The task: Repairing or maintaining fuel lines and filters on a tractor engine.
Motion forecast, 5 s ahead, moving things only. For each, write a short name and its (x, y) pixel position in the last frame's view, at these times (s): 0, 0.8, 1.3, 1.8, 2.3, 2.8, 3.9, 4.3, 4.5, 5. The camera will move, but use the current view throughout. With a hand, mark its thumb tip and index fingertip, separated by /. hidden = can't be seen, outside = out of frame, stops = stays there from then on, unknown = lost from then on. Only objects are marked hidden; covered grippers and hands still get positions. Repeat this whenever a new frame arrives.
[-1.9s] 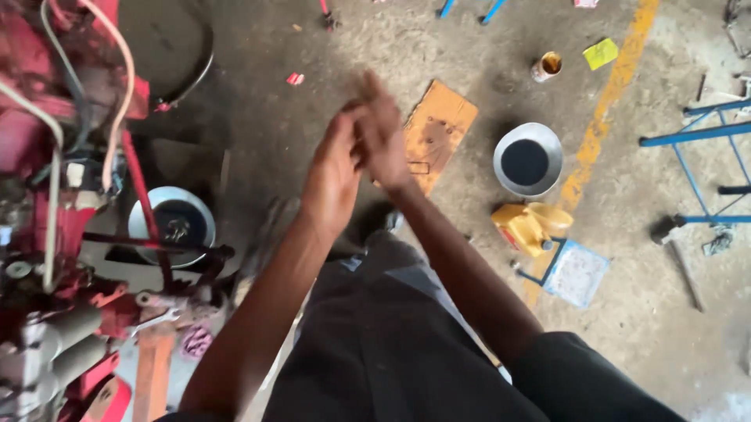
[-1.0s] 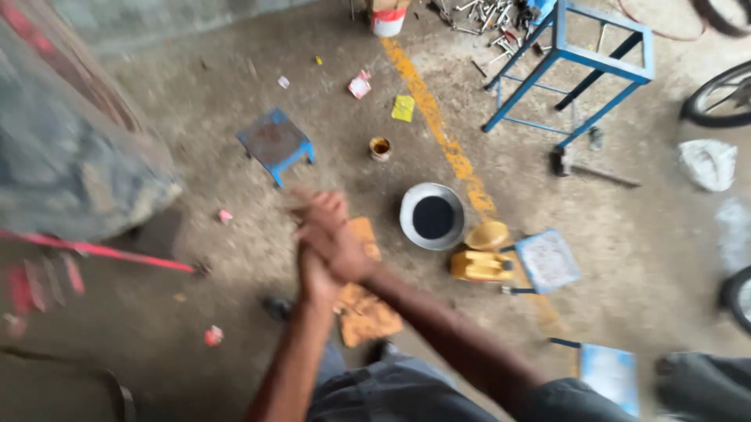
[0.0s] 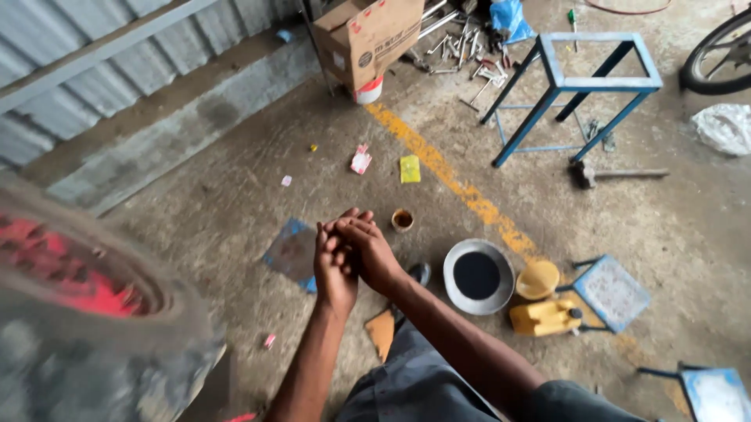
silver open-ended wrench: hidden hidden (488, 67) (488, 67) (488, 67) (492, 74) outside outside (512, 32) (421, 216)
left hand: (318, 225)/(351, 210) (557, 51)/(566, 41) outside (476, 6)/(475, 11) (474, 71)/(473, 74) (472, 82)/(471, 85) outside (539, 3)/(537, 8) (515, 27)/(512, 34) (449, 187)/(443, 184)
right hand: (346, 224)/(329, 229) (566, 48)/(553, 54) outside (506, 8)/(505, 12) (488, 76)/(488, 76) (488, 81)/(489, 79) outside outside/(531, 5) (503, 45)/(499, 50) (421, 209)/(426, 215)

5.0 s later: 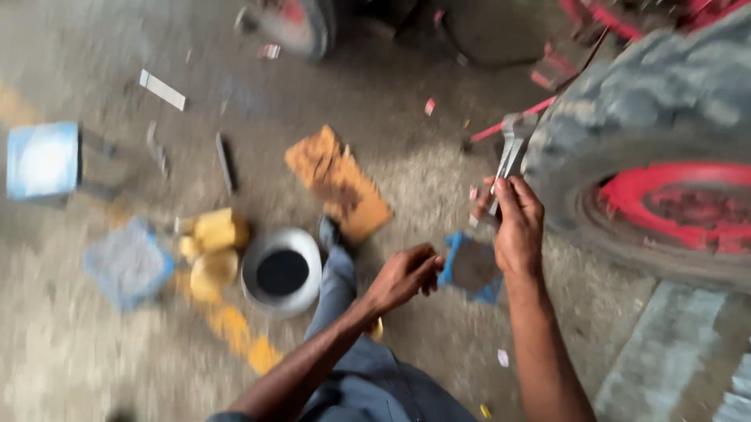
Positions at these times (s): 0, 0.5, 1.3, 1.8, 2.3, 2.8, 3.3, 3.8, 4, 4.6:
silver open-ended wrench: (505, 166) outside outside outside outside outside outside outside outside outside
left hand: (436, 255)/(436, 268) outside outside outside outside outside outside outside outside outside
right hand: (494, 188)/(481, 189) outside outside outside outside outside outside outside outside outside

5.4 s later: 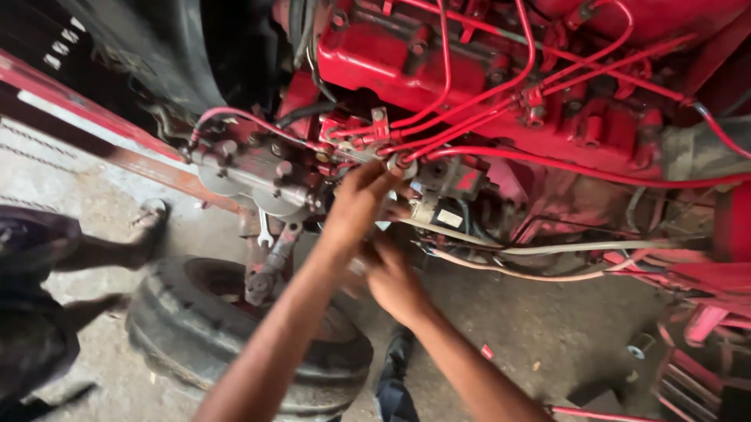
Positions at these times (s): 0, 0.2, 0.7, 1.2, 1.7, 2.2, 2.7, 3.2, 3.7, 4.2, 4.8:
silver open-ended wrench: (379, 215) (390, 228) (427, 219) (437, 222) (376, 211) (453, 214) (386, 230) (396, 222) (425, 220) (370, 220) (388, 227)
left hand: (397, 173)/(403, 179) (402, 181)/(411, 185) (402, 173)/(415, 172) (407, 176)/(419, 179) (399, 173)/(403, 182) (412, 176)/(421, 178) (400, 187)/(409, 189) (394, 176)/(406, 175) (402, 185)/(413, 187) (391, 183)/(399, 188) (393, 178)/(401, 175)
right hand: (375, 246)/(364, 236) (380, 256)/(369, 251) (435, 248)/(422, 248) (447, 249)/(432, 245) (356, 246)/(349, 233) (467, 240)/(450, 241) (370, 261)/(358, 255) (388, 248)/(378, 238) (435, 254)/(419, 254) (355, 247)/(345, 238) (384, 251)/(373, 236)

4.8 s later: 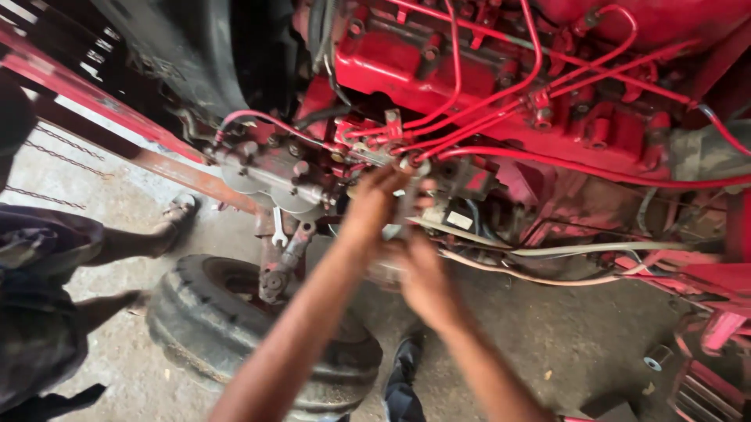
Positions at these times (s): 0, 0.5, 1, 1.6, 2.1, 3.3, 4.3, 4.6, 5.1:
silver open-ended wrench: (401, 219) (459, 222) (479, 157) (484, 186) (394, 248) (457, 175) (453, 181) (460, 179) (315, 370)
clear plastic bag with pink and white cloths: hidden hidden hidden hidden hidden hidden (221, 364) (221, 364) (230, 340)
left hand: (407, 171)/(415, 169) (428, 182)/(441, 183) (403, 173)/(410, 167) (373, 191)/(392, 171) (370, 207)/(388, 176) (370, 207)/(396, 181) (370, 209)/(393, 180) (368, 218)/(381, 187) (240, 351)/(229, 318)
right hand: (397, 242)/(387, 228) (472, 251)/(459, 246) (499, 163)/(495, 162) (500, 198)/(494, 204) (399, 232)/(392, 222) (463, 174)/(466, 174) (452, 184)/(456, 186) (462, 197)/(473, 200) (305, 358)/(309, 375)

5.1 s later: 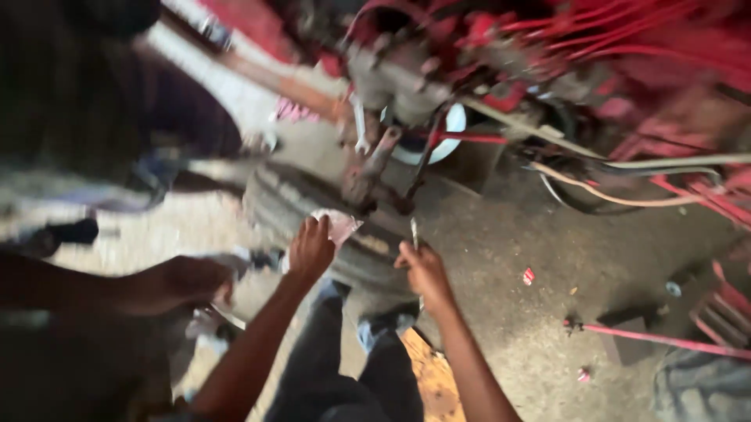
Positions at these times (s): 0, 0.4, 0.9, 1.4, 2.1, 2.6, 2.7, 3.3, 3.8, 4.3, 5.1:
silver open-ended wrench: (415, 252) (481, 267) (595, 298) outside outside outside hidden hidden hidden hidden hidden
clear plastic bag with pink and white cloths: (334, 227) (439, 257) (545, 326) outside outside outside hidden hidden hidden hidden hidden
left hand: (339, 238)/(329, 211) (415, 246)/(433, 234) (538, 310)/(538, 312) outside outside unknown
right hand: (409, 242)/(408, 256) (470, 249)/(456, 249) (575, 292)/(564, 268) outside outside outside unknown

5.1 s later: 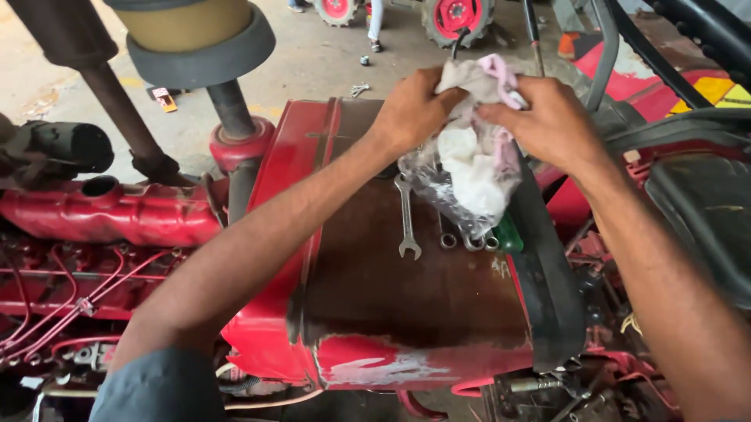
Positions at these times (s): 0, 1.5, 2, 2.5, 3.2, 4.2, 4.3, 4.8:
silver open-ended wrench: hidden hidden hidden (344, 380) outside (37, 406) (40, 396) (29, 384)
clear plastic bag with pink and white cloths: (467, 164) (443, 178) (443, 178) hidden hidden hidden hidden hidden
greyish-white rag: (469, 84) (492, 43) (377, 144) (241, 264) outside outside outside outside
left hand: (463, 92)/(456, 92) (502, 84)/(478, 33) (442, 134)/(439, 88) outside/(81, 383) outside outside outside (6, 386)/(8, 370)
right hand: (479, 118)/(490, 107) (523, 19)/(532, 24) unknown

